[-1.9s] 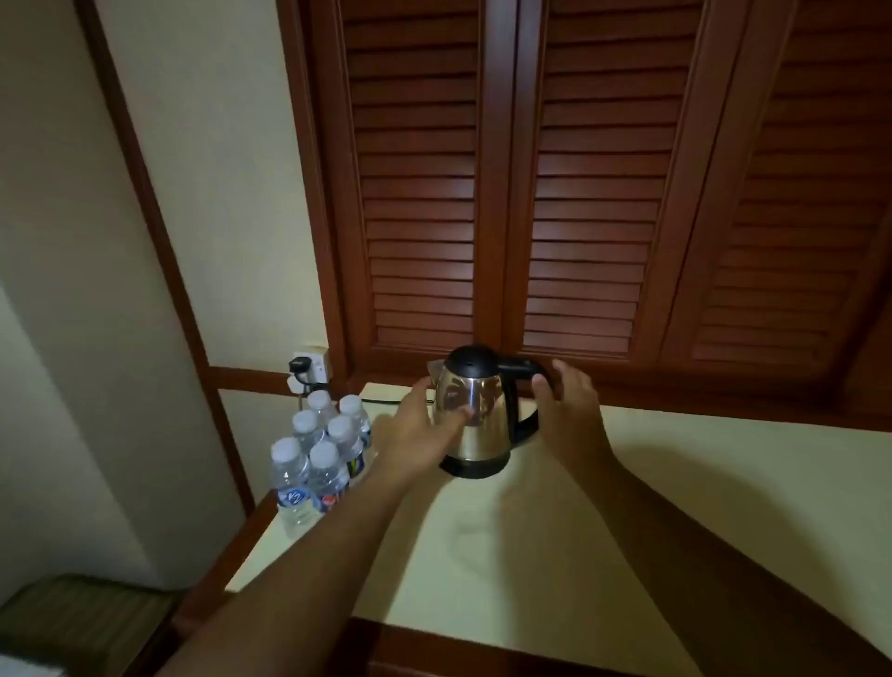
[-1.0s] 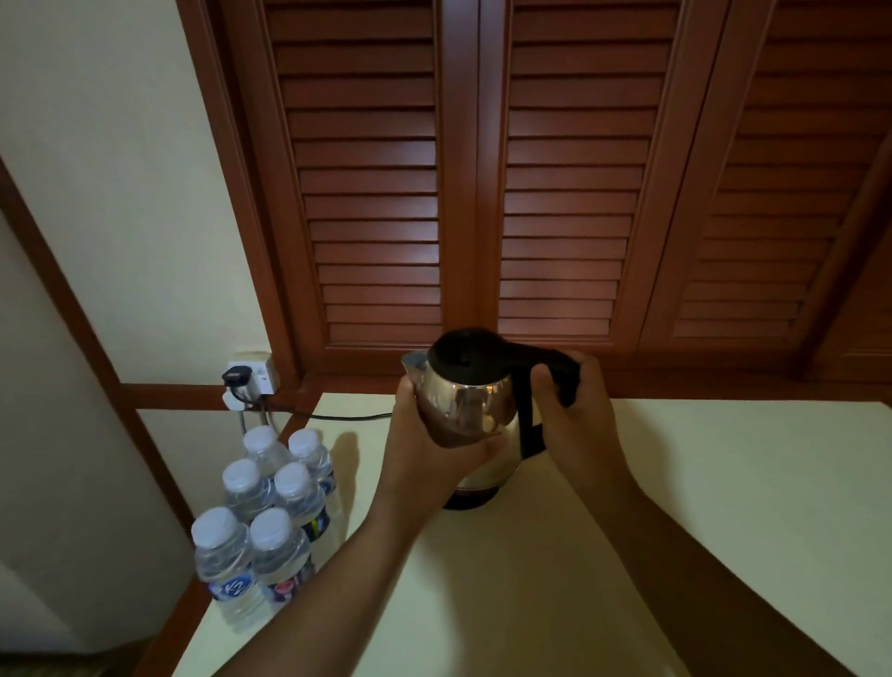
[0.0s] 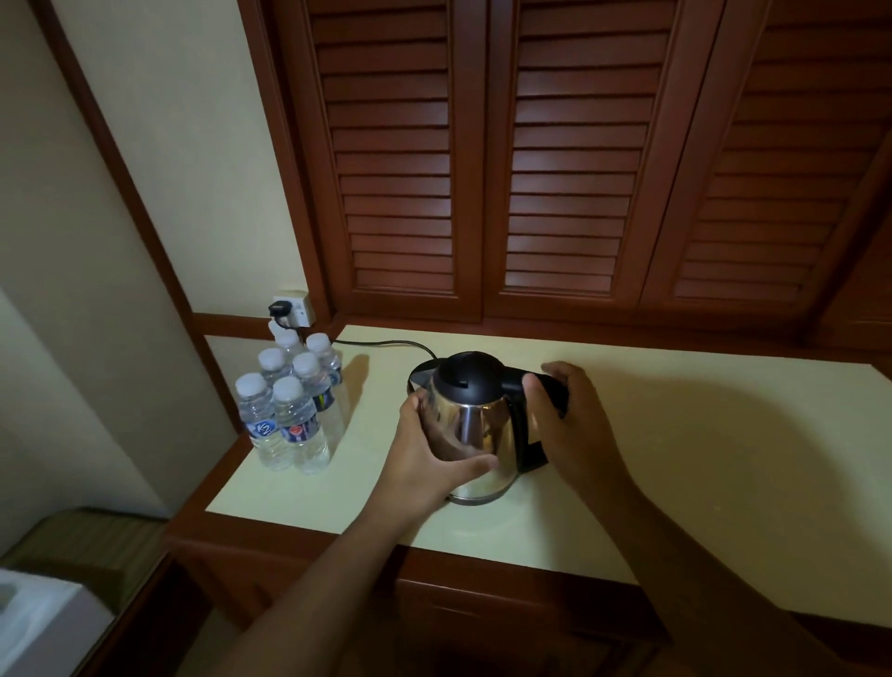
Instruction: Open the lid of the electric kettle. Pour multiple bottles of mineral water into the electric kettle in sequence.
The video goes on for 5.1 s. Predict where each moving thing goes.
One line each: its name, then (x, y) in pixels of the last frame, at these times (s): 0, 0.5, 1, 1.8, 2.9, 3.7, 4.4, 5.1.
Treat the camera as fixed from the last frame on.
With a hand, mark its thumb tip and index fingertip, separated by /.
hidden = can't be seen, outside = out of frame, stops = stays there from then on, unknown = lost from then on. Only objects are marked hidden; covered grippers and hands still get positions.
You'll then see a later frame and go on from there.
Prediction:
steel electric kettle with black lid and handle: (474, 426) (470, 433) (472, 426) (457, 431) stops
small clear water bottle with blue label: (301, 426) (301, 426) (301, 426) (301, 426) (307, 421) (399, 445) (464, 478) (443, 498)
white plastic bottle cap: (287, 388) (287, 388) (287, 388) (287, 388) (289, 386) (382, 377) (488, 398) (542, 506)
left hand: (499, 466)/(433, 384) (499, 462)/(425, 389) (493, 465)/(436, 395) (445, 463)/(385, 405) (281, 456)/(245, 413) (385, 446)/(401, 420) (461, 491)/(466, 458) (449, 513)/(451, 476)
right hand: (527, 378)/(539, 368) (453, 351)/(484, 343) (524, 330)/(521, 337) (489, 455)/(479, 423) (262, 391)/(292, 388) (351, 371)/(395, 380) (491, 410)/(468, 375) (551, 520)/(541, 527)

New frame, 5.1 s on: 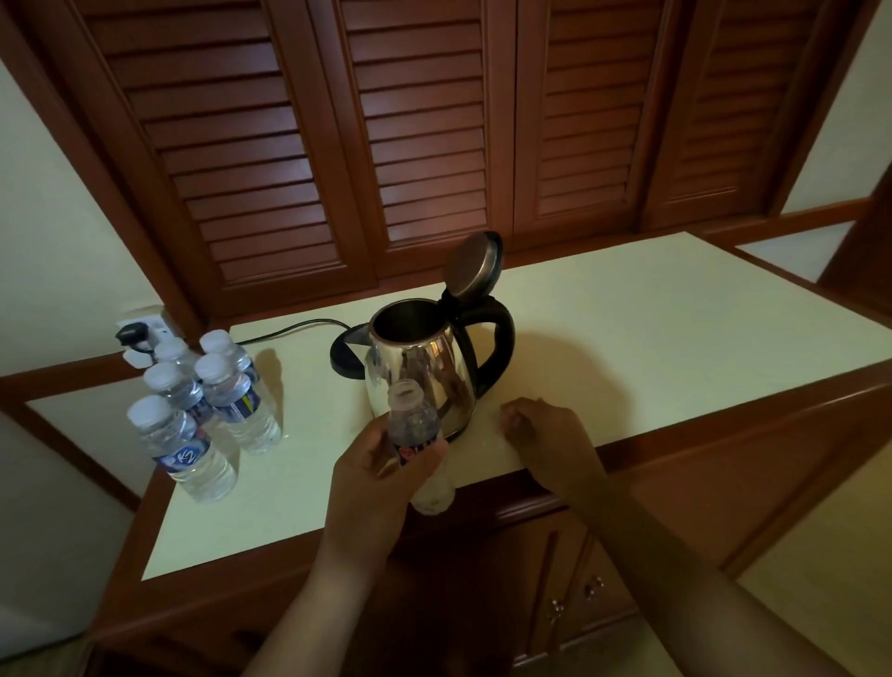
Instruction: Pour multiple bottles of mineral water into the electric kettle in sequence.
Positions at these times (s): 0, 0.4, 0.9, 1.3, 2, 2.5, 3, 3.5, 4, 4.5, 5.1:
small clear water bottle with blue label: (418, 445) (401, 440) (351, 375) (337, 338) (329, 330) (335, 327) (339, 320) (338, 313) (339, 288) (344, 303) (408, 428)
white plastic bottle cap: (507, 416) (504, 418) (504, 418) hidden hidden hidden hidden hidden hidden (502, 422) (460, 388)
left hand: (440, 447)/(428, 414) (423, 445)/(410, 408) (383, 373)/(375, 351) (380, 340)/(364, 339) (370, 343)/(345, 300) (368, 343)/(351, 295) (360, 337)/(355, 281) (343, 337)/(357, 279) (336, 330)/(366, 282) (343, 333)/(348, 285) (430, 447)/(399, 388)
right hand: (518, 424)/(512, 434) (487, 429)/(511, 378) (484, 435)/(505, 382) (483, 436)/(511, 382) (483, 437)/(515, 382) (483, 438)/(509, 384) (484, 438)/(509, 383) (484, 439)/(510, 382) (493, 430)/(504, 392) (499, 433)/(494, 421) (459, 414)/(451, 371)

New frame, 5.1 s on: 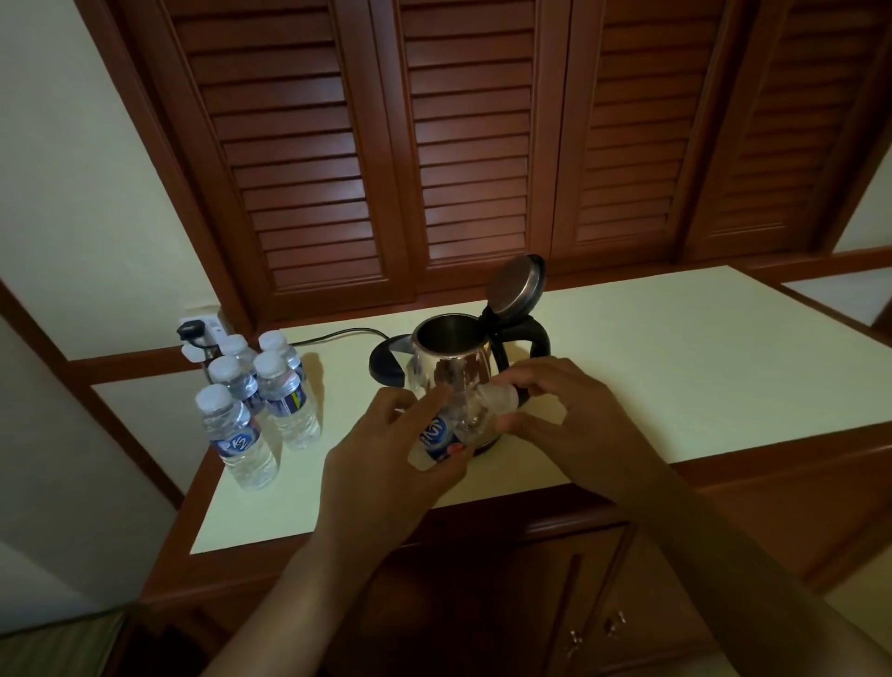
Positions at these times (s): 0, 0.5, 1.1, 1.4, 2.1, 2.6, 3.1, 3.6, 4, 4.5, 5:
small clear water bottle with blue label: (446, 433) (491, 429) (607, 402) (697, 338) (828, 248) (806, 247) (744, 240) stops
white plastic bottle cap: (499, 398) (540, 397) (643, 337) (728, 282) (794, 229) (824, 205) (748, 214) stops
left hand: (467, 452)/(439, 395) (519, 454)/(508, 392) (614, 400)/(636, 391) (705, 333)/(717, 324) (853, 257)/(817, 218) (815, 271)/(803, 251) (762, 255)/(738, 245) (758, 256)/(732, 245) (744, 267)/(744, 253) (639, 330)/(632, 303) (508, 404)/(497, 372)
right hand: (497, 422)/(490, 382) (546, 414)/(529, 376) (664, 346)/(632, 324) (734, 282)/(711, 276) (863, 191)/(858, 231) (871, 192)/(840, 232) (790, 295)/(774, 295) (800, 283)/(777, 288) (786, 293)/(769, 289) (682, 316)/(652, 298) (567, 381)/(535, 350)

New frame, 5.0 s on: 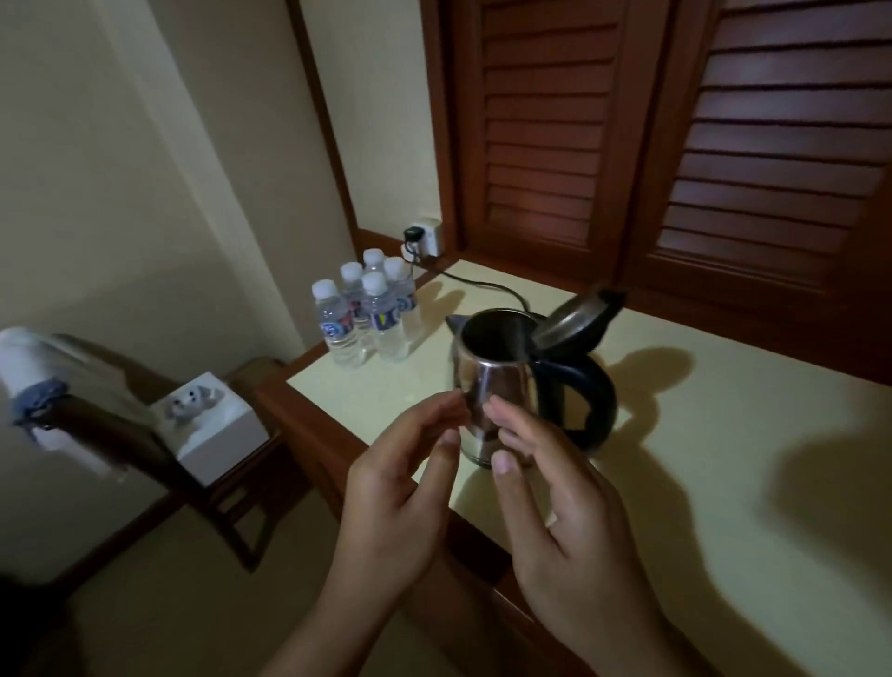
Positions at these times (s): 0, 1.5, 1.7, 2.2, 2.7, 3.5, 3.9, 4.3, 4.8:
small clear water bottle with blue label: (337, 325) (300, 317) (330, 330) (380, 408) (429, 453) (425, 462) (420, 440) (401, 374) (430, 319)
white plastic bottle cap: (323, 289) (291, 278) (310, 281) (377, 359) (422, 392) (538, 506) hidden hidden hidden
left hand: (449, 437)/(459, 399) (315, 327)/(318, 285) (346, 356)/(347, 312) (373, 422)/(404, 381) (415, 474)/(439, 424) (412, 483)/(435, 433) (408, 460)/(432, 409) (407, 393)/(413, 338) (434, 347)/(448, 316)
right hand: (500, 461)/(492, 402) (275, 275)/(297, 280) (286, 281)/(313, 288) (396, 366)/(356, 337) (419, 408)/(411, 378) (522, 507)/(529, 504) (493, 490)/(595, 468) stops

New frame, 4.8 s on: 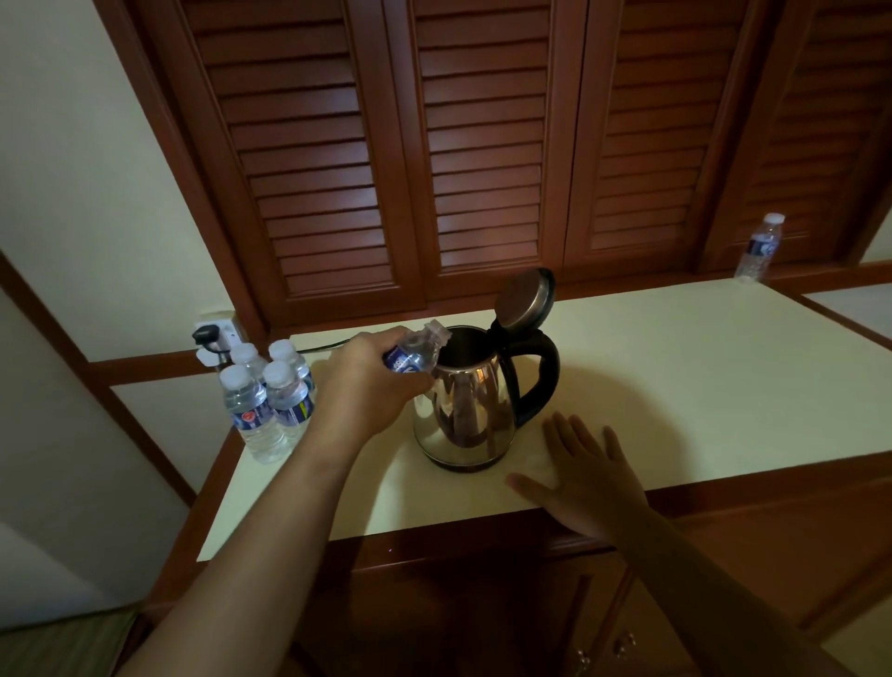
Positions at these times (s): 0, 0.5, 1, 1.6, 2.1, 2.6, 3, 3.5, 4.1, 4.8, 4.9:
small clear water bottle with blue label: (400, 362) (400, 346) (395, 339) (387, 324) (398, 311) (393, 306) (418, 373) (477, 431) (698, 380) (884, 281) (888, 279)
white plastic bottle cap: hidden hidden hidden hidden hidden (545, 452) (535, 397) (512, 375) (739, 334) hidden hidden
left hand: (429, 377)/(426, 346) (415, 352)/(416, 320) (403, 348)/(413, 307) (400, 345)/(423, 316) (411, 336)/(440, 312) (415, 337)/(439, 303) (447, 380)/(426, 344) (515, 446)/(499, 397) (695, 405)/(721, 354) (881, 308)/(844, 273) outside/(852, 263)
right hand: (515, 475)/(548, 414) (515, 475)/(549, 413) (516, 475)/(549, 414) (518, 473)/(550, 414) (528, 465)/(533, 431) (542, 459)/(534, 444) (540, 400)/(525, 384) (517, 376)/(512, 362) (739, 345)/(697, 326) (862, 253)/outside (859, 253)/outside

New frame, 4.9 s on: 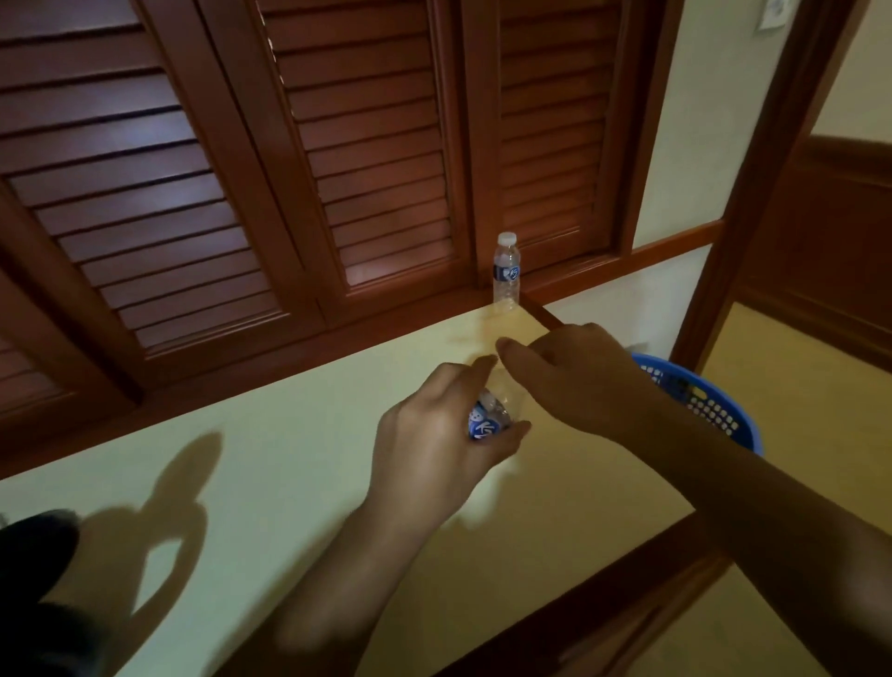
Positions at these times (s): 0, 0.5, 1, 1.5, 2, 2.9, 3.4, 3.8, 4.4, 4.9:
small clear water bottle with blue label: (486, 417) (515, 371) (485, 299) (483, 280) stops
left hand: (531, 422)/(494, 355) (530, 394)/(522, 356) (500, 312)/(486, 290) (497, 297)/(481, 280) (467, 375)/(452, 350) outside outside outside outside outside
right hand: (500, 342)/(544, 395) (520, 300)/(564, 343) (536, 373)/(534, 359) (527, 377)/(533, 354) (507, 386)/(499, 364) outside outside outside unknown

